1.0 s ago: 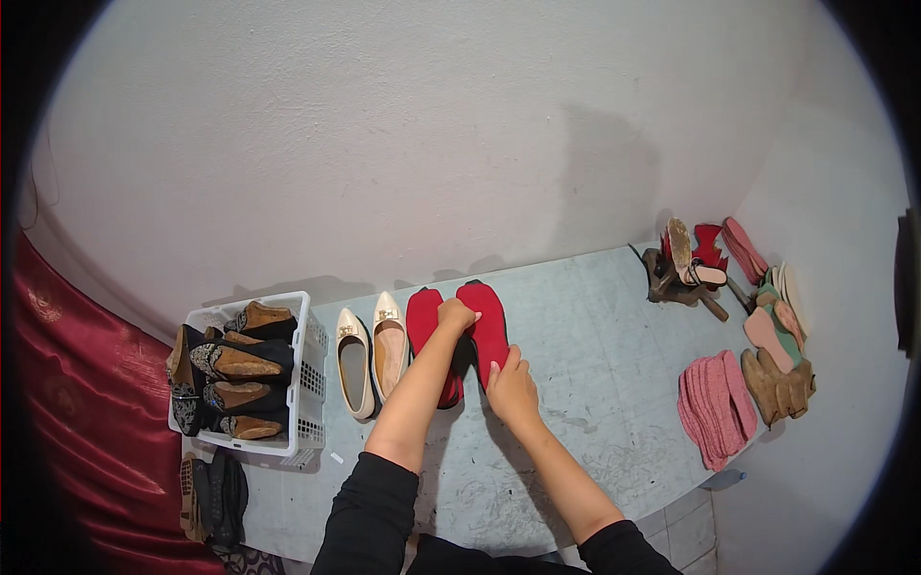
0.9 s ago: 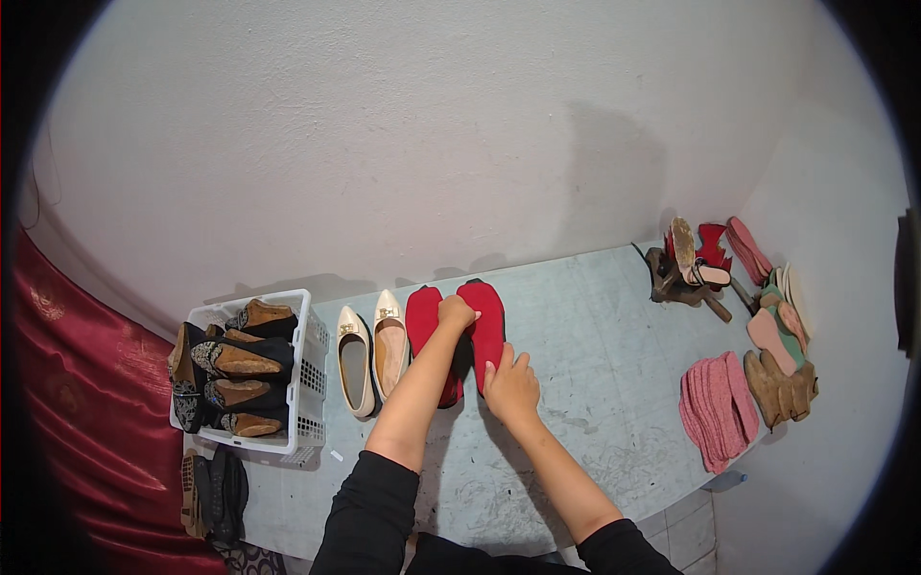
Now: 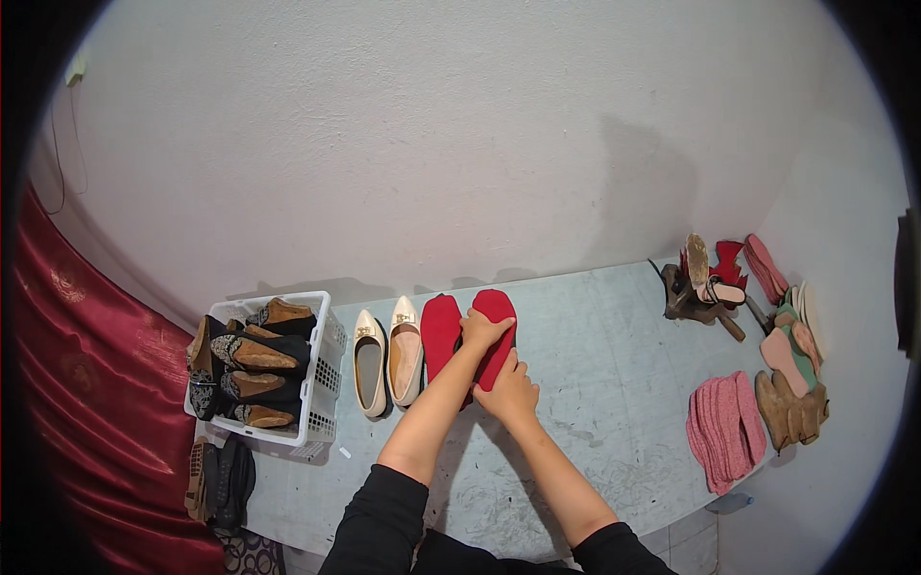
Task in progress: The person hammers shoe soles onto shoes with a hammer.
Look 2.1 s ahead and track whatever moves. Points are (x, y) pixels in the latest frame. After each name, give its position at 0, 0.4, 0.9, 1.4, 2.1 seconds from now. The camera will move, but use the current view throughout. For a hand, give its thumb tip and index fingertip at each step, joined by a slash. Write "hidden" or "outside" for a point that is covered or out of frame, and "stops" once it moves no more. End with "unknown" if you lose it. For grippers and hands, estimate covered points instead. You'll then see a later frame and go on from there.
right hand: (474, 387)/(516, 352) (475, 379)/(518, 349) (475, 378)/(518, 346) (472, 380)/(521, 346) (478, 405)/(535, 359)

